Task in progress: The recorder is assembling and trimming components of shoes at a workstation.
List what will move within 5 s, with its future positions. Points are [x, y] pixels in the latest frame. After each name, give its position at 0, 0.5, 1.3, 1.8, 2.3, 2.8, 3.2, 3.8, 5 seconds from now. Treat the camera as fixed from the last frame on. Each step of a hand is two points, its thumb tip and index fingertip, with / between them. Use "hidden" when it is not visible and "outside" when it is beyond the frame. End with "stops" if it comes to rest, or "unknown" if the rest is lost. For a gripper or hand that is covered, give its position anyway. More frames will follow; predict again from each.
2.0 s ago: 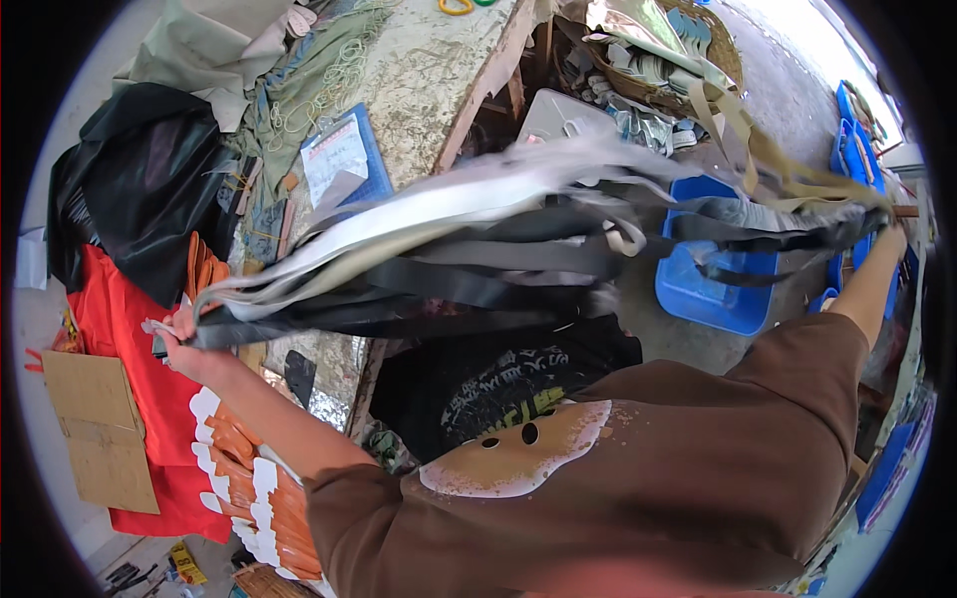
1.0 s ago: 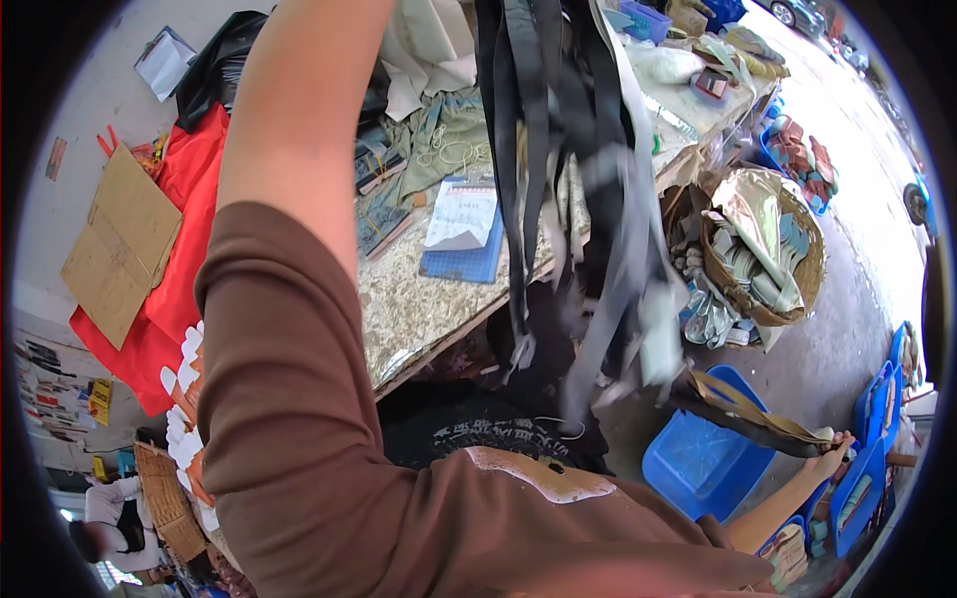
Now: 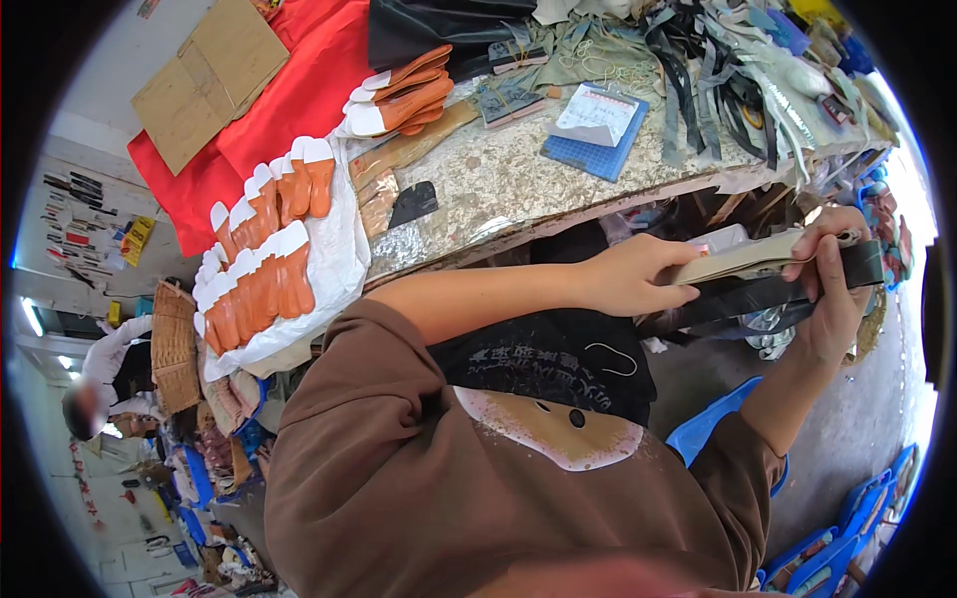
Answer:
small bunch of black strips: [763, 295] [720, 274] [706, 273] [676, 267] [837, 318] [775, 284] [694, 228] [531, 153] [540, 195]
tan strips with white tips: [740, 259] [640, 214] [617, 288] [461, 225] [365, 290] [258, 290] [343, 240] [345, 232] [345, 232]
left hand: [692, 300]/[679, 284] [529, 254]/[532, 228] [525, 314]/[531, 237] [339, 128]/[375, 141] [193, 307]/[201, 310] [149, 235]/[166, 224] [302, 159]/[315, 163] [565, 207]/[556, 159] [516, 175]/[541, 186]

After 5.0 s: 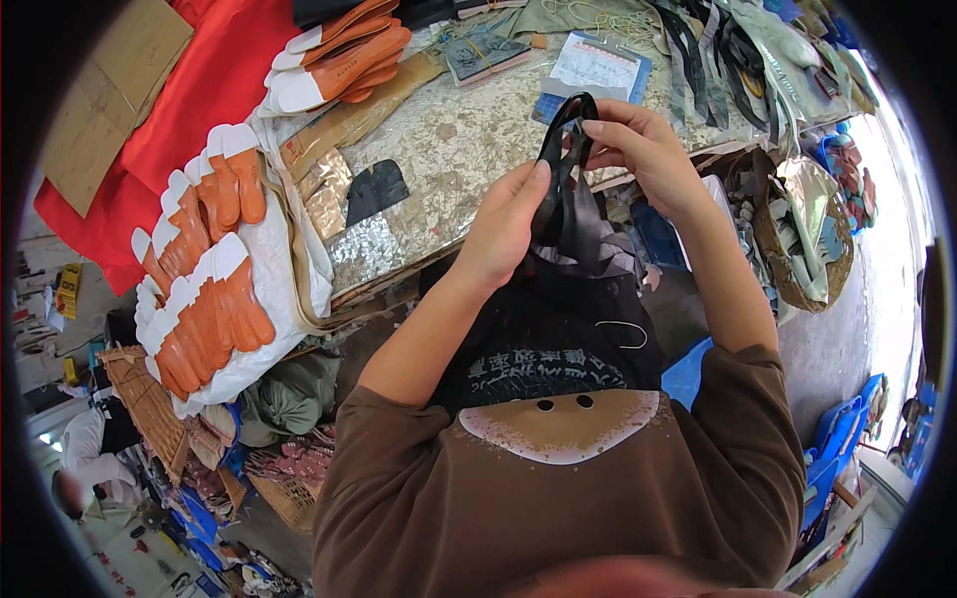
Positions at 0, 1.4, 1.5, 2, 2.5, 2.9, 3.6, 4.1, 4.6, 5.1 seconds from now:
small bunch of black strips: [568, 187] [595, 77] [610, 82] [629, 142] [569, 216] [602, 257] [529, 333] [540, 273] stops
blue clipboard with paper: [595, 78] [595, 78] [595, 78] [595, 78] [595, 78] [595, 78] [595, 78] [590, 91] [572, 78] outside
left hand: [537, 161]/[564, 172] [483, 111]/[468, 73] [479, 103]/[473, 64] [428, 160]/[416, 140] [308, 216]/[322, 212] [407, 322]/[387, 314] [351, 400]/[329, 408] [458, 283]/[446, 248] [482, 236]/[459, 186] [482, 246]/[457, 199]
right hand: [588, 125]/[568, 117] [752, 127]/[745, 98] [786, 133]/[787, 109] [841, 164]/[829, 153] [802, 205]/[801, 196] [798, 210]/[795, 206] [716, 279]/[721, 260] [624, 75]/[657, 87] [614, 85]/[627, 75] outside

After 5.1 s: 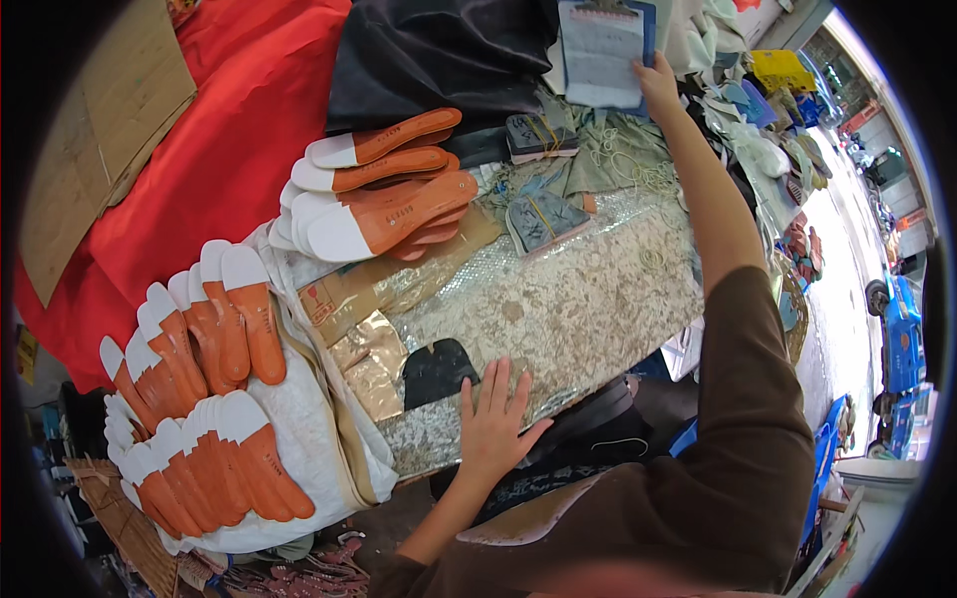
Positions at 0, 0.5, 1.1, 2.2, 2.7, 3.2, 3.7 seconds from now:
blue clipboard with paper: [607, 54] [571, 81] [582, 59] stops
scissors with green and yellow handles: hidden hidden [745, 225] [741, 247] [654, 233] stops
banded stack of dark grey pieces: [541, 138] [541, 138] [541, 138] [541, 138] [546, 134] [525, 129] [566, 93]
left hand: [548, 421]/[523, 376] [540, 424]/[511, 379] [533, 420]/[502, 377] [532, 408]/[508, 370] [517, 426]/[497, 382] [515, 429]/[485, 393] [520, 430]/[483, 400]
right hand: [632, 61]/[634, 54] [598, 66]/[630, 50] [751, 223]/[754, 224] [742, 265]/[748, 245] [571, 166]/[566, 129] [530, 155]/[523, 110] [570, 110]/[574, 75]

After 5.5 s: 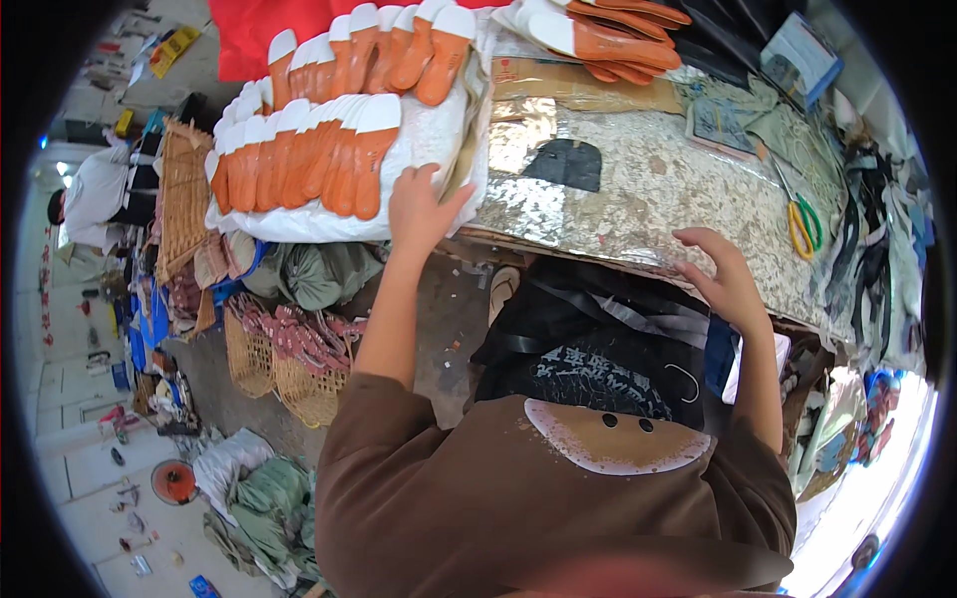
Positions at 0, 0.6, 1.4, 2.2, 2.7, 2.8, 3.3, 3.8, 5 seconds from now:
tan strips with white tips: [471, 142] [458, 164] [450, 170] [529, 95] [649, 232] [653, 276] [597, 300] [559, 299] [458, 334]
left hand: [475, 190]/[445, 172] [474, 89]/[454, 96] [474, 80]/[485, 82] [252, 177]/[288, 131] [378, 244]/[367, 244] [393, 247]/[380, 252] [418, 216]/[402, 238] [405, 245]/[393, 256] [355, 252]/[376, 259]
right hand: [683, 266]/[682, 237] [697, 289]/[702, 264] [652, 221]/[640, 197] [733, 135]/[734, 123] unknown

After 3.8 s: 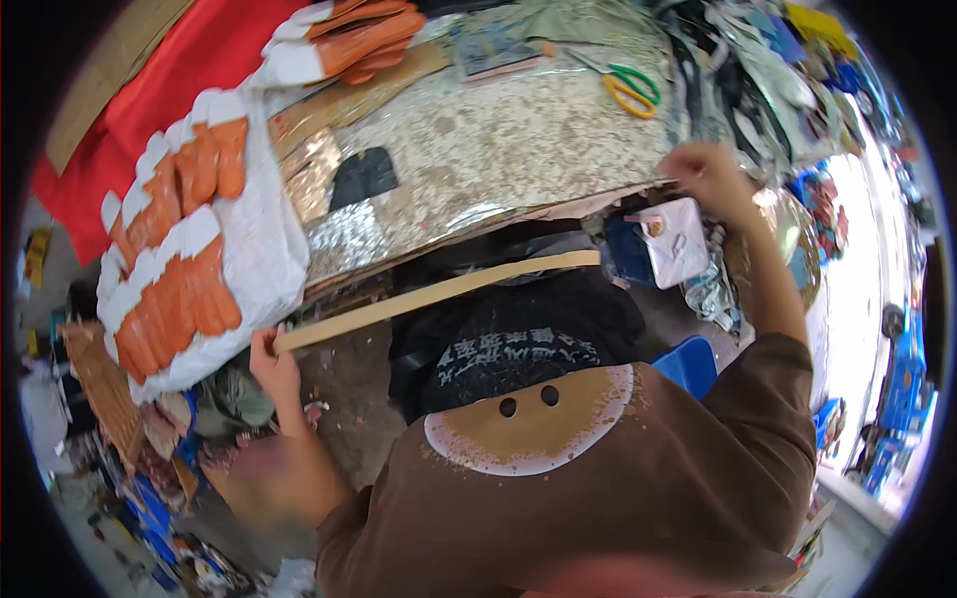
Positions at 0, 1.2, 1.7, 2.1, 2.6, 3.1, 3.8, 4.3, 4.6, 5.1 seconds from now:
tan strips with white tips: [434, 295] [353, 379] [460, 293] [463, 292] [390, 297] [396, 310] [417, 301] [419, 301] [417, 305] [411, 299]
pale grey strip: hidden hidden hidden hidden [504, 220] [731, 228] hidden hidden hidden hidden
left hand: [279, 327]/[276, 342] [238, 359]/[255, 355] [414, 248]/[416, 255] [419, 255]/[431, 214] [151, 402]/[158, 401] [153, 395]/[162, 394] [192, 325]/[206, 326] [201, 312]/[214, 315] [201, 344]/[211, 345] [177, 298]/[188, 299]
right hand: [671, 177]/[668, 168] [390, 324]/[378, 309] [433, 211]/[423, 220] [453, 198]/[438, 223] [671, 157]/[666, 161] [731, 148]/[733, 137] [650, 27]/[652, 12] [554, 49]/[547, 36] [624, 106]/[622, 98] [651, 213]/[652, 206]

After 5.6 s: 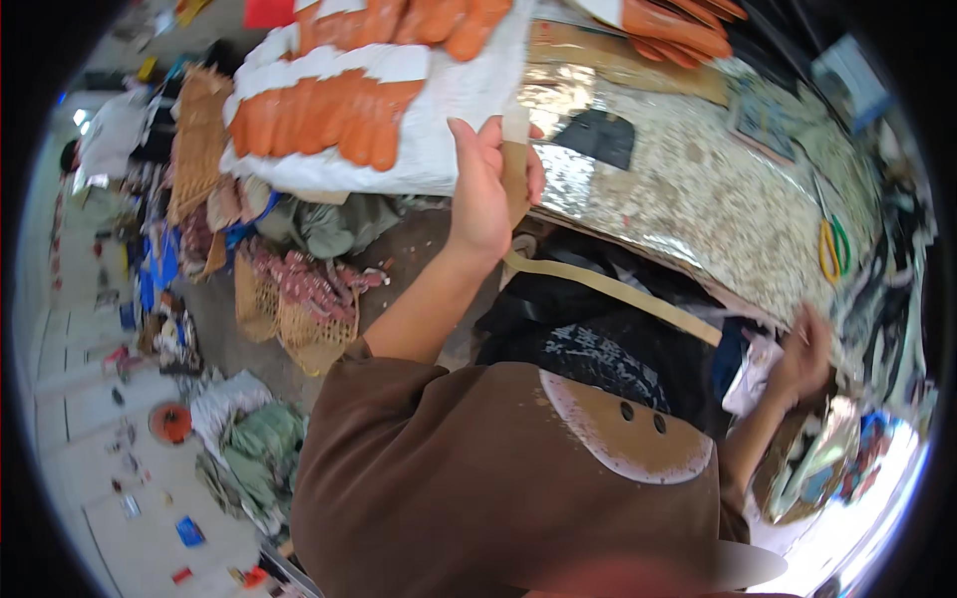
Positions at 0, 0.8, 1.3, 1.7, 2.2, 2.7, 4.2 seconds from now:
tan strips with white tips: [546, 269] [625, 288] [638, 294] [620, 280] [628, 286] [627, 288] [592, 277]
left hand: [448, 118]/[537, 133] [629, 214]/[642, 193] [643, 220]/[653, 208] [613, 188]/[621, 200] [628, 214]/[631, 203] [630, 219]/[639, 204] [547, 174]/[552, 173]
right hand: [796, 320]/[802, 309] [646, 206]/[665, 206] [658, 221]/[659, 220] [678, 215]/[678, 228] [670, 218]/[670, 220] [667, 220]/[691, 187] [838, 267]/[843, 243]

